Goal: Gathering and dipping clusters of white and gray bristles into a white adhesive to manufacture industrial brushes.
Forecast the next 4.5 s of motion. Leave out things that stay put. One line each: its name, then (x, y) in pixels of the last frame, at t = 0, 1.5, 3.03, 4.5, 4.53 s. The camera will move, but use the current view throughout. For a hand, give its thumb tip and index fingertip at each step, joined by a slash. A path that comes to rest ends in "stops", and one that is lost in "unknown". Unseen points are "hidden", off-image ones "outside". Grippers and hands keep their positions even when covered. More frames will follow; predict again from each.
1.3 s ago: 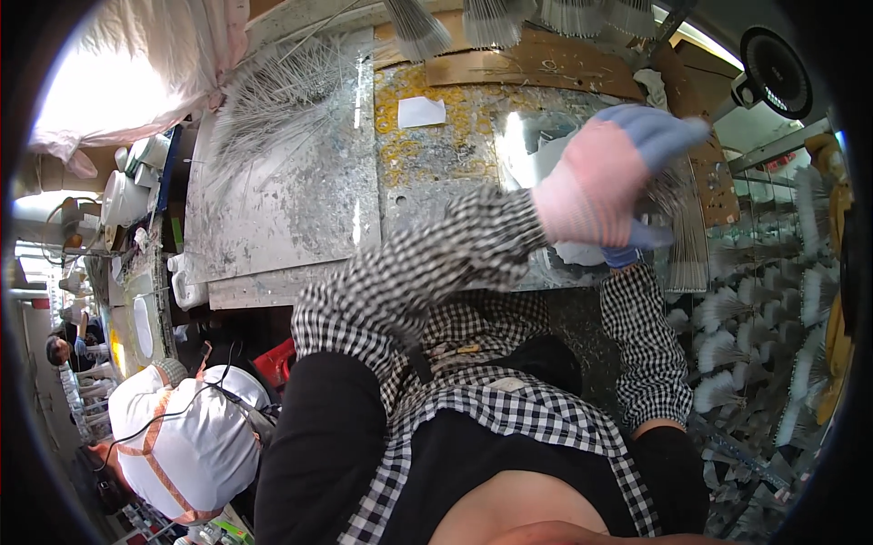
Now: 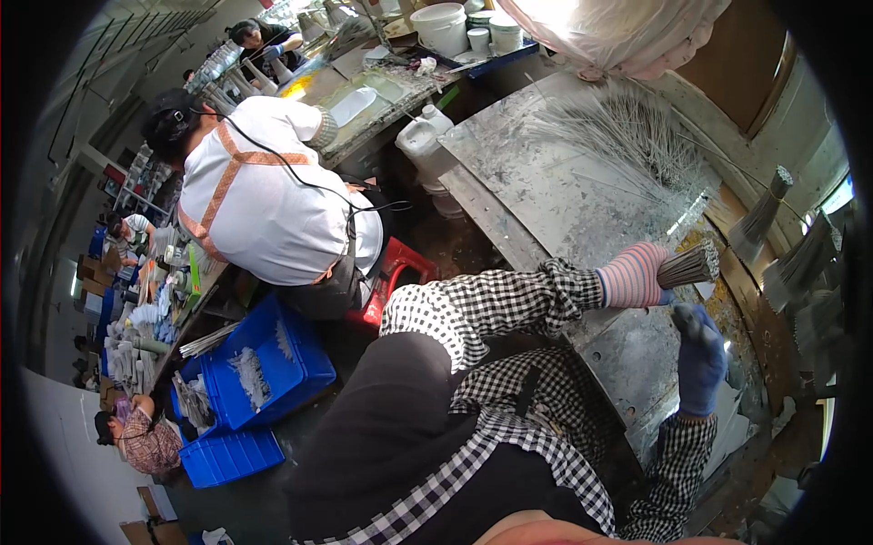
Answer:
rubber-banded bundle of white-tipped wire brushes: (682, 268) (668, 328) (493, 310) (663, 300) (667, 303)
left hand: (673, 295)/(666, 276) (675, 338)/(687, 340) (473, 302)/(494, 304) (671, 318)/(672, 302) (676, 325)/(678, 308)
right hand: (704, 323)/(692, 310) (660, 400)/(688, 366) (587, 356)/(590, 351) (660, 394)/(672, 382) (660, 394)/(674, 382)

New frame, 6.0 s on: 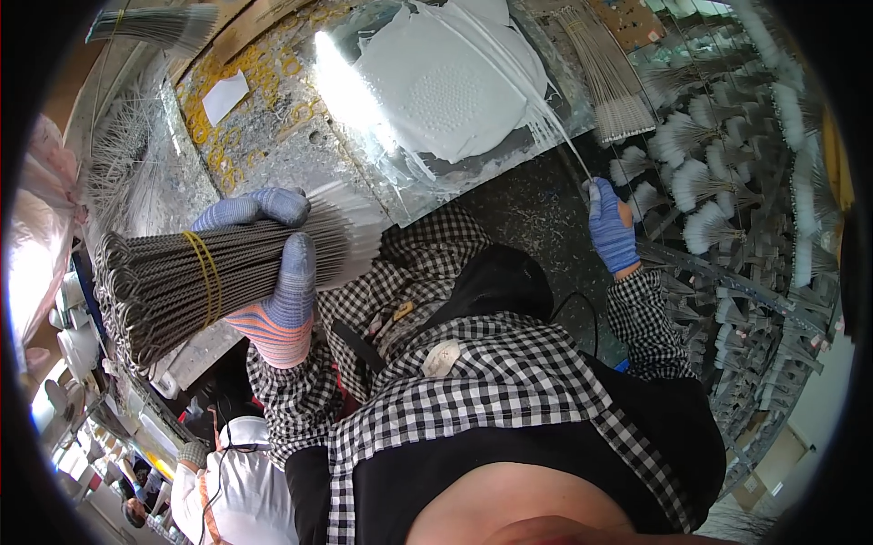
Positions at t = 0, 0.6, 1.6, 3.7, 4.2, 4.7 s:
rubber-banded bundle of white-tipped wire brushes: (248, 266) (235, 302) (222, 307) (456, 80) (454, 85) (431, 118)
thin adhesive-coated spreading rod: (543, 112) (504, 133) (454, 156) hidden hidden hidden
left hand: (307, 237)/(237, 199) (297, 270)/(219, 232) (285, 272)/(205, 239) unknown
right hand: (592, 187)/(589, 184) (561, 209)/(558, 202) (534, 234)/(530, 225) (427, 111)/(431, 54) (425, 116)/(422, 67) (430, 121)/(415, 86)

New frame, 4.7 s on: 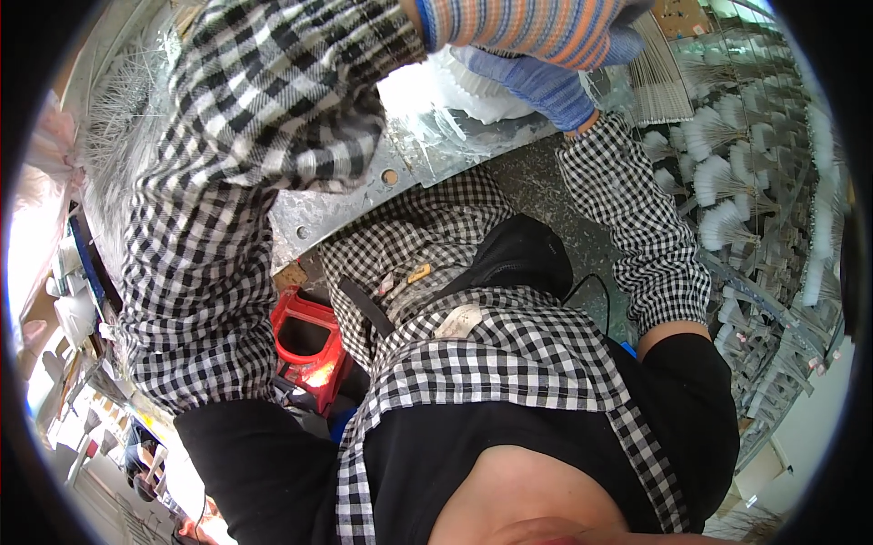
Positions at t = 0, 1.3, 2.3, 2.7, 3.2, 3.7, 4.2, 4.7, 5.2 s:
rubber-banded bundle of white-tipped wire brushes: (488, 71) (340, 158) (333, 325) (296, 331) (280, 168) (310, 120) (414, 73) (488, 38) (480, 32)
right hand: (471, 75)/(461, 37) (393, 214)/(371, 154) (354, 353)/(308, 331) (302, 346)/(253, 359) (358, 208)/(334, 185) (382, 163)/(381, 133) (444, 81)/(439, 54) (463, 61)/(450, 29) (458, 65)/(456, 42)

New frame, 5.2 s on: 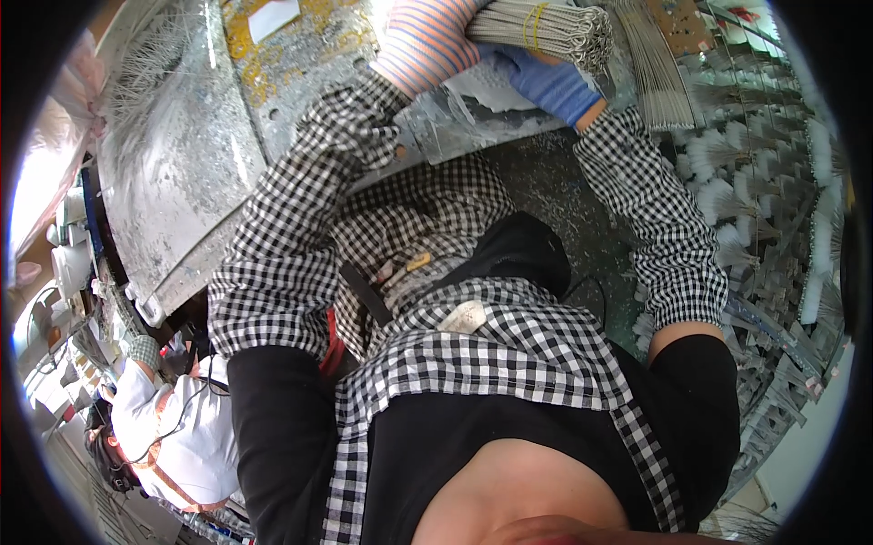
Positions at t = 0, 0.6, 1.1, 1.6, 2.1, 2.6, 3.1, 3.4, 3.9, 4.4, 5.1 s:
rubber-banded bundle of white-tipped wire brushes: (502, 25) (220, 312) (256, 315) (259, 310) (231, 330) (212, 310) (191, 245) (191, 208) (203, 142) (337, 44) (522, 27)
left hand: (504, 31)/outside (209, 331)/(208, 289) (251, 333)/(250, 308) (244, 337)/(248, 307) (223, 359)/(217, 308) (202, 309)/(199, 271) (210, 227)/(192, 172) (218, 197)/(205, 133) (238, 117)/(237, 52) outside (518, 22)/outside
right hand: (482, 60)/(483, 38) (323, 254)/(308, 240) (324, 289)/(315, 278) (336, 285)/(328, 274) (333, 276)/(330, 263) (273, 249)/(267, 230) (283, 233)/(280, 201) (301, 198)/(287, 180) (317, 171)/(327, 122) (413, 64)/(420, 35) (502, 47)/(496, 10)

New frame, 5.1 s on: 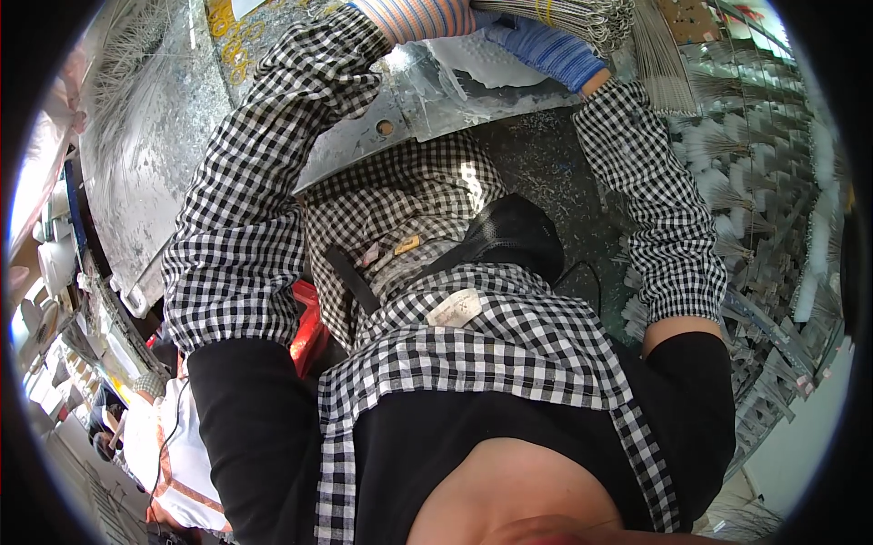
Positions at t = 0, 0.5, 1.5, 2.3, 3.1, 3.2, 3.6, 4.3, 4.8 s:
rubber-banded bundle of white-tipped wire brushes: (516, 8) (521, 1) (320, 131) (184, 232) (176, 239) stops
bunch of loose gray wire brushes: hidden hidden (114, 104) (114, 104) (114, 104) (114, 104) (127, 96) (123, 135) (123, 140)
left hand: (512, 3)/outside outside (417, 109)/(380, 70) (217, 209)/(180, 204) (154, 165)/(122, 122) (138, 161)/(110, 112) (122, 119)/(123, 66) (130, 149)/(125, 107) (128, 158)/(122, 116)
right hand: (488, 26)/outside (489, 40)/(514, 30) outside (213, 143)/(214, 125) (159, 99)/(158, 96) (152, 110)/(149, 110) (144, 53)/(137, 52) (174, 131)/(175, 83) (219, 43)/(215, 38)

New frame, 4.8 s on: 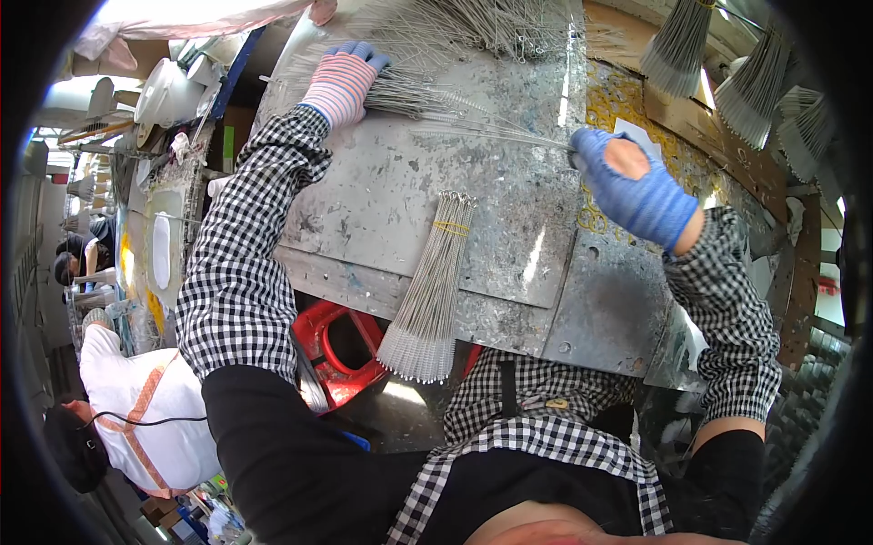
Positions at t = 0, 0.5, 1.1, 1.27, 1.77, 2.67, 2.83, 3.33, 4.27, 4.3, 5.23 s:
bunch of loose gray wire brushes: (379, 90) (377, 95) (382, 105) (368, 79) outside (659, 268) (670, 290) (591, 271) (463, 243) (454, 242) (678, 371)
left hand: (354, 103)/(382, 57) (362, 103)/(395, 75) (371, 113)/(389, 99) (368, 84)/(379, 59) outside (681, 287)/(696, 241) (679, 284)/(689, 242) (679, 306)/(699, 251) (316, 226)/(359, 194) (308, 227)/(352, 194) (675, 345)/(687, 321)
right hand: (582, 163)/(581, 153) (389, 60)/(383, 52) (425, 66)/(418, 58) (429, 63)/(421, 56) (391, 35)/outside (590, 307)/(628, 214) (708, 372)/(803, 262) (658, 537)/(742, 439) (663, 412)/(672, 394) (647, 424)/(655, 407) (731, 344)/(743, 315)

